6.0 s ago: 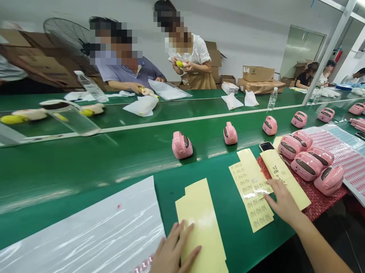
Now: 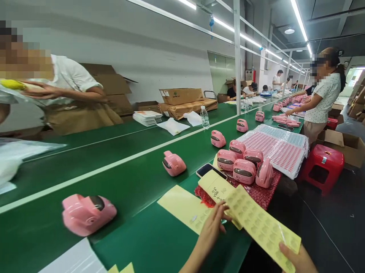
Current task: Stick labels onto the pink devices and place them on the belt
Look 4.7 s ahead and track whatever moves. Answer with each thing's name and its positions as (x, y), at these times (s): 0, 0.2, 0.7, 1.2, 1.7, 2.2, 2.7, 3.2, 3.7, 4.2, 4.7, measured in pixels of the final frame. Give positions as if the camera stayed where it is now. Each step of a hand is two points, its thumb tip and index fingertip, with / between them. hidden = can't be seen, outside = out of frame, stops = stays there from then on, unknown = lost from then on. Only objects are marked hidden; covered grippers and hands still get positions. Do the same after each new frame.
full yellow label sheet: (259, 225) (253, 216) (252, 213) (248, 210) (235, 208) (235, 207) (236, 207) (230, 202) (226, 200) stops
stack of yellow label sheets with handwriting: (220, 190) (220, 190) (220, 190) (220, 190) (224, 202) (230, 215) (229, 214) (225, 213) (222, 210) stops
left hand: (226, 204)/(229, 207) (224, 200)/(223, 201) (224, 195)/(226, 200) (228, 198)/(223, 206) (236, 209)/(235, 215) (227, 206)/(228, 215) (227, 199)/(228, 197) (217, 200)/(211, 195) (223, 208)/(222, 206) (222, 213)/(218, 203) (236, 223)/(224, 204)
right hand: (280, 239)/(277, 244) (286, 236)/(285, 242) (282, 229)/(279, 227) (271, 224)/(270, 226) (251, 225)/(248, 227) (252, 224)/(249, 225) (251, 223)/(250, 226) (243, 210)/(245, 206) (245, 204)/(248, 200) (247, 205)/(249, 201) (248, 206)/(244, 197)

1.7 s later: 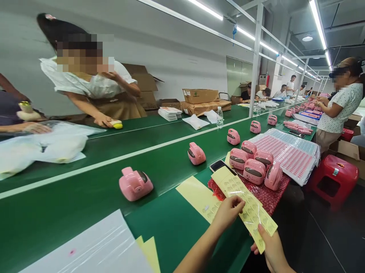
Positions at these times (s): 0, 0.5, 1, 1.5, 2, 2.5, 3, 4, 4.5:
full yellow label sheet: (244, 203) (244, 202) (245, 203) (239, 197) (236, 195) (236, 195) (237, 195) (233, 192) (235, 191)
stack of yellow label sheets with handwriting: (241, 209) (239, 207) (238, 207) (234, 206) (231, 203) (232, 204) (231, 202) (225, 201) (227, 203)
left hand: (245, 204)/(244, 209) (237, 200)/(237, 208) (237, 193)/(237, 192) (228, 193)/(222, 188) (233, 201)/(232, 199) (232, 206)/(228, 197) (243, 218)/(233, 199) (247, 231)/(238, 203) (248, 224)/(236, 200)
right hand: (259, 221)/(254, 224) (260, 220)/(255, 222) (258, 220)/(255, 224) (252, 205)/(253, 203) (253, 201)/(255, 198) (255, 203)/(257, 199) (255, 204)/(252, 195) (246, 198)/(244, 189) (243, 199)/(243, 187)

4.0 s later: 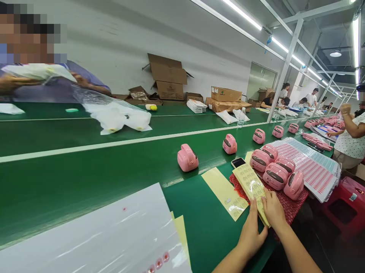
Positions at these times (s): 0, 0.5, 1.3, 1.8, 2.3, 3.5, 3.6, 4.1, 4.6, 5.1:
full yellow label sheet: (253, 189) (255, 190) (256, 191) (257, 193) (258, 193) (258, 193) (259, 193) (260, 195) (257, 194) (258, 193)
stack of yellow label sheets with handwriting: (250, 193) (251, 194) (251, 194) (254, 197) stops
left hand: (264, 229)/(256, 200) (266, 222)/(256, 197) (257, 211)/(249, 192) (257, 218)/(256, 196) (257, 216)/(253, 195) (256, 210)/(251, 195) (256, 210)/(251, 196) (257, 211)/(252, 197) stops
right hand: (263, 197)/(261, 189) (261, 197)/(262, 186) (257, 203)/(261, 186) (271, 191)/(264, 191) (274, 193)/(267, 190) (274, 220)/(266, 212) (274, 218)/(266, 212) (278, 228)/(270, 217) (276, 223)/(268, 213) (272, 221)/(266, 210)

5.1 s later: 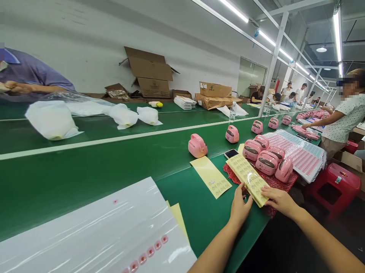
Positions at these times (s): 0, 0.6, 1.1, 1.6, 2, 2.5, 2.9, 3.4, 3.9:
left hand: (251, 196)/(246, 183) (242, 190)/(238, 183) (246, 191)/(244, 188) (246, 192)/(246, 191) (249, 192)/(247, 193) (251, 191)/(244, 197) (250, 191)/(243, 199) stops
right hand: (264, 203)/(258, 194) (245, 202)/(239, 194) (240, 203)/(234, 203) (241, 203)/(234, 204) (241, 204)/(234, 202) (242, 203)/(235, 196) (241, 203)/(234, 196) (242, 204)/(234, 197) (242, 206)/(234, 199)

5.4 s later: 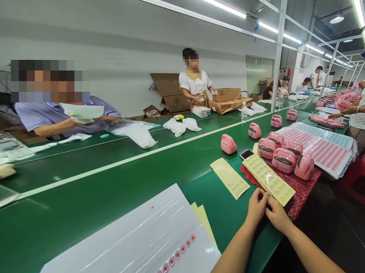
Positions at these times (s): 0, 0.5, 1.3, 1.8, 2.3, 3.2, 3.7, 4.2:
left hand: (269, 192)/(265, 198) (269, 192)/(262, 200) (269, 192)/(264, 200) (269, 191)/(264, 200) (269, 192)/(265, 199) (268, 189)/(267, 187) (270, 188)/(268, 188) (269, 189)/(269, 190)

